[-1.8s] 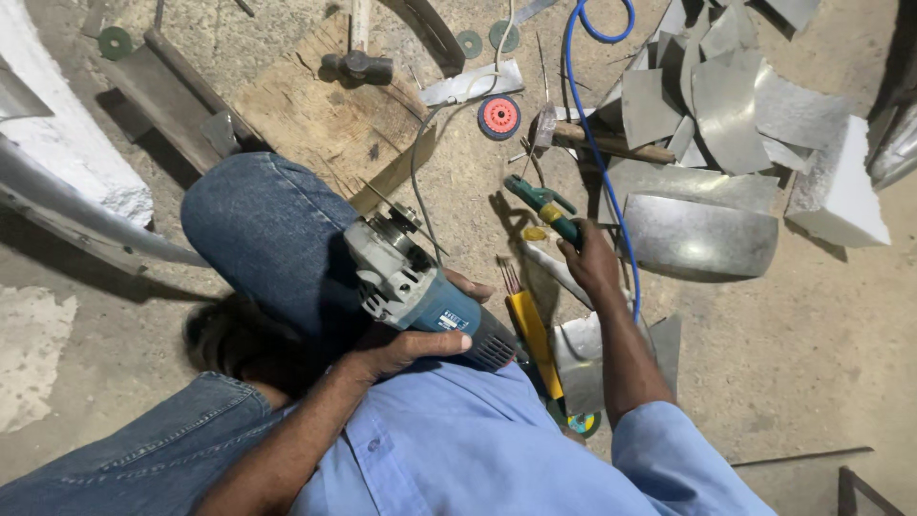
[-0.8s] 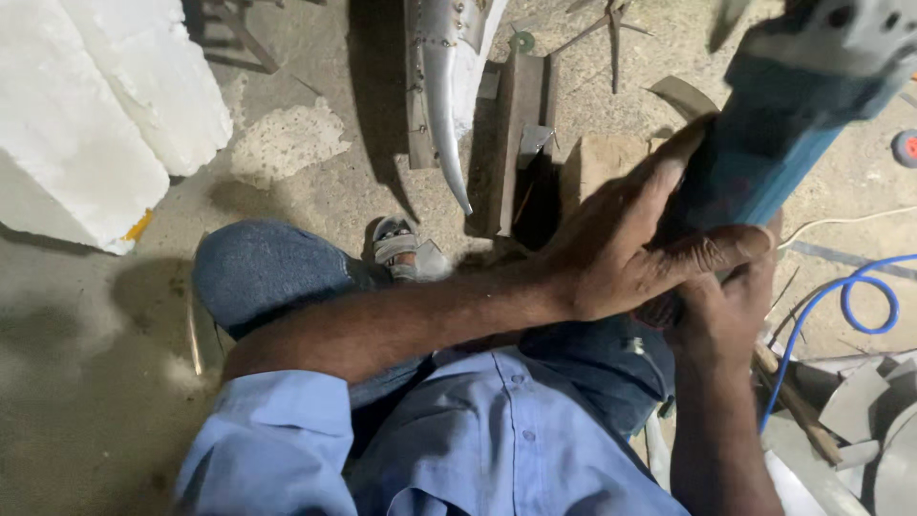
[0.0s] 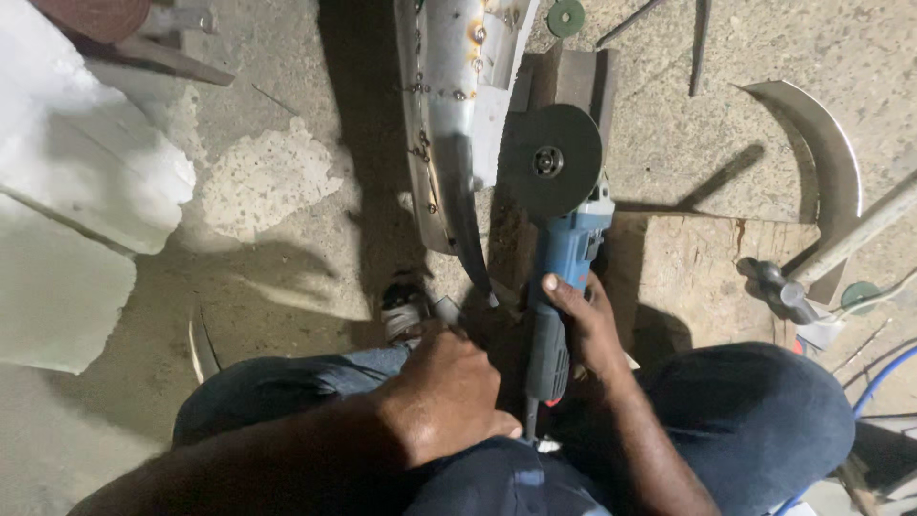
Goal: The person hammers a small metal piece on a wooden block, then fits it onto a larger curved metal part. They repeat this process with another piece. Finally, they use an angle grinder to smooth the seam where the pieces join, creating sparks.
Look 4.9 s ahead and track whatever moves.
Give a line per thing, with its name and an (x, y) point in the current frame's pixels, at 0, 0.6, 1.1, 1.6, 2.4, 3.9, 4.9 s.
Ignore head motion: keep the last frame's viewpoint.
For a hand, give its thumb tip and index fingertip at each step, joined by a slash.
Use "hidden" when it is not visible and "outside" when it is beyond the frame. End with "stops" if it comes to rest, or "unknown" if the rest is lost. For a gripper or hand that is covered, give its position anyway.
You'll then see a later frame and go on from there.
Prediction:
blue angle grinder: (565, 251) (610, 269) (577, 302) (591, 273) (549, 247) (532, 218) (534, 215)
large curved welded metal horn: (444, 115) (444, 115) (444, 115) (444, 115) (444, 115) (448, 184) (450, 186)
left hand: (522, 438)/(453, 400) (589, 414)/(561, 378) (574, 404)/(562, 379) (589, 402)/(580, 376) (558, 373)/(523, 336) (479, 295)/(477, 287) (478, 298)/(480, 294)
right hand: (557, 280)/(556, 265) (661, 289)/(585, 274) (653, 301)/(558, 287) (658, 273)/(569, 278) (538, 253)/(545, 237) (516, 228)/(565, 212) (513, 224)/(557, 207)

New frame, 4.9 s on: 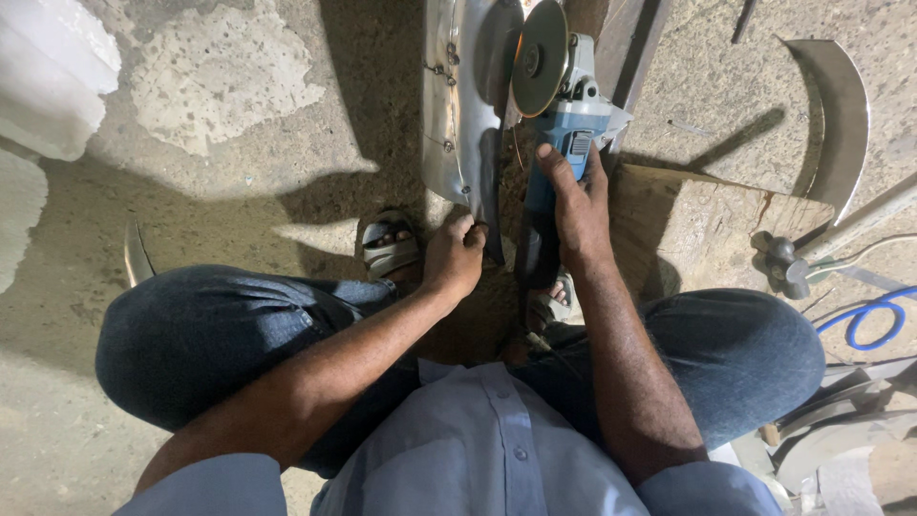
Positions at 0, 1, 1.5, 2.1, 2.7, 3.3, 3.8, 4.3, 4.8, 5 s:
blue angle grinder: (563, 143) (558, 139) (558, 143) (561, 140) (563, 136) (562, 133) (560, 127) (555, 131) (557, 124) (548, 129)
right hand: (547, 151)/(583, 137) (544, 147)/(573, 133) (539, 155)/(575, 139) (545, 151)/(571, 136) (545, 147)/(559, 130) (545, 141)/(576, 135) (546, 135)/(561, 122) (538, 141)/(564, 130) stops

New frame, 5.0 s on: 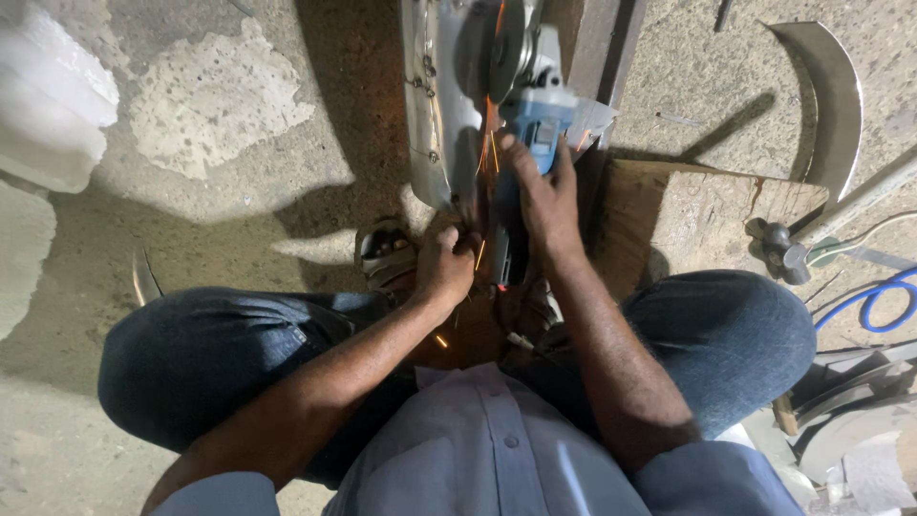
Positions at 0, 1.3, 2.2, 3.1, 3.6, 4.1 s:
blue angle grinder: (532, 132) (542, 130) (537, 129) (536, 130) (540, 131) (659, 196)
large curved welded metal horn: (447, 100) (427, 103) (432, 102) (434, 116) (440, 119) (472, 117)
left hand: (468, 243)/(471, 235) (471, 240)/(467, 226) (473, 243)/(474, 246) (473, 239)/(476, 238) (476, 236)/(473, 233) (481, 222)/(471, 218)
right hand: (516, 145)/(553, 132) (520, 144)/(555, 128) (520, 143)/(561, 128) (518, 143)/(556, 125) (532, 142)/(564, 134) (674, 194)/(640, 188)

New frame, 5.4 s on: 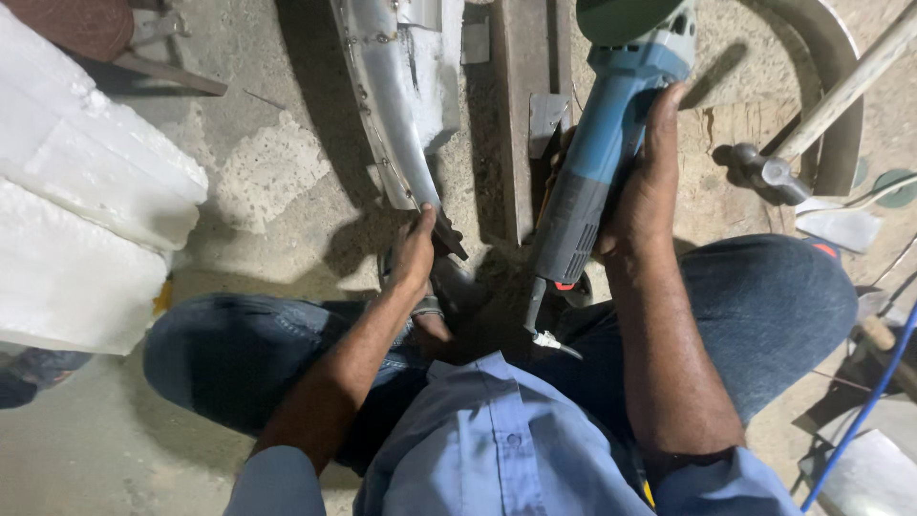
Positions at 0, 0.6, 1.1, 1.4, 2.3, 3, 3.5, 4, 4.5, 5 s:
blue angle grinder: (608, 136) (609, 124) (595, 121) (593, 123) (587, 135) outside (722, 401) (756, 354) (761, 339) (761, 339)
large curved welded metal horn: (381, 86) (388, 73) outside outside (432, 176) (432, 176) (432, 176) (432, 176) (432, 176) outside
left hand: (429, 210)/(430, 221) (451, 207)/(465, 212) (457, 186)/(467, 192) (452, 177)/(465, 183) (398, 203)/(422, 211) outside/(778, 413) (555, 405)/(553, 371) (344, 154)/(336, 151) (354, 84)/(383, 114) (363, 105)/(399, 112)
right hand: (682, 103)/(597, 113) (663, 95)/(591, 119) (596, 93)/(583, 100) (590, 99)/(575, 109) (583, 116)/(571, 126) (900, 444)/(896, 374) (692, 405)/(711, 398) (695, 343)/(705, 347) (827, 328)/(907, 325) (456, 170)/(477, 157)

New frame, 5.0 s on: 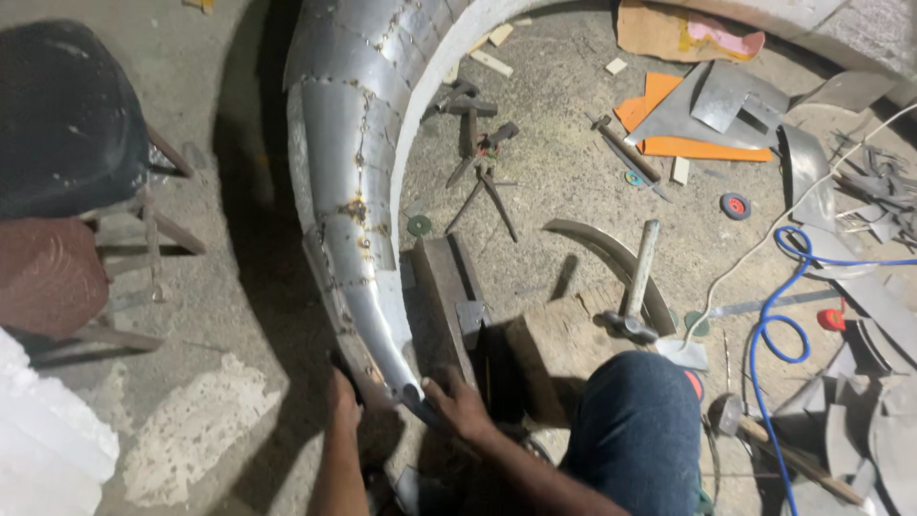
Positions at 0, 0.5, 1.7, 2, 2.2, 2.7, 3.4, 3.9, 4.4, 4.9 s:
large curved welded metal horn: (348, 208) (351, 196) (344, 231) (343, 258) (341, 267) (344, 279) (345, 289) (344, 302) (358, 380) (358, 380)
left hand: (325, 343)/(351, 344) (320, 345)/(342, 344) (315, 333)/(336, 329) (313, 328)/(331, 327) (307, 327)/(325, 329) (362, 372)/(353, 380) (369, 368)/(344, 366) (349, 355)/(317, 351) (425, 367)/(407, 355) outside
right hand: (423, 380)/(432, 367) (408, 371)/(398, 392) (408, 370)/(403, 393) (403, 368)/(398, 391) (401, 372)/(395, 392) (402, 373)/(393, 392) (396, 381)/(392, 400) (473, 414)/(461, 402) outside outside

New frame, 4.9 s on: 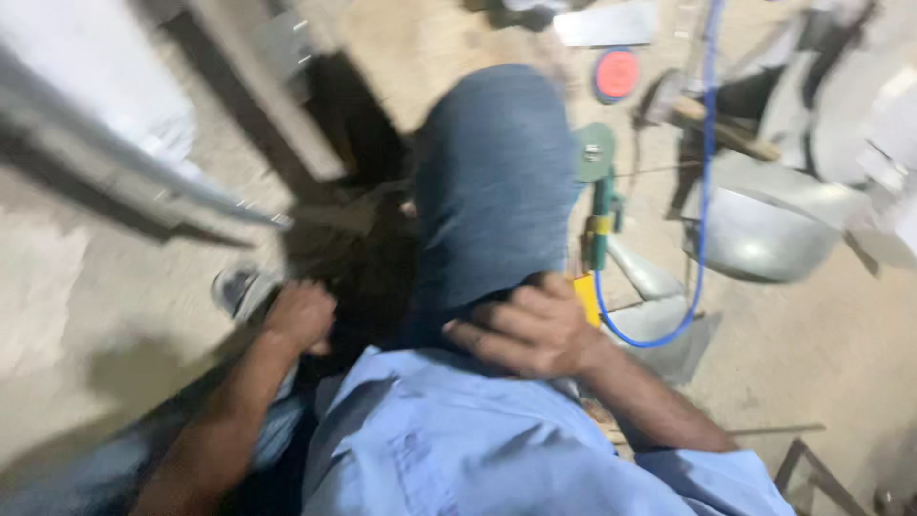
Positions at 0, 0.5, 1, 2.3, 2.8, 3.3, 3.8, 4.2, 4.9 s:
tapered sheet metal strip: (606, 24) (606, 24) (606, 24) outside (4, 117) (86, 103) (130, 47) (105, 52) (126, 63)
left hand: (337, 348)/(330, 307) (339, 355)/(333, 329) (334, 351)/(326, 339) (296, 225)/(315, 178) outside/(23, 140) (56, 149)/(86, 115) (259, 304)/(253, 273) (263, 289)/(251, 263) (243, 285)/(236, 267)
right hand: (488, 337)/(463, 325) (538, 269)/(537, 254) (572, 204)/(574, 184) (604, 47)/(616, 12) (150, 154)/(103, 82) (186, 150)/(152, 114) (173, 104)/(165, 58) (138, 127)/(152, 69) (147, 117)/(163, 72)

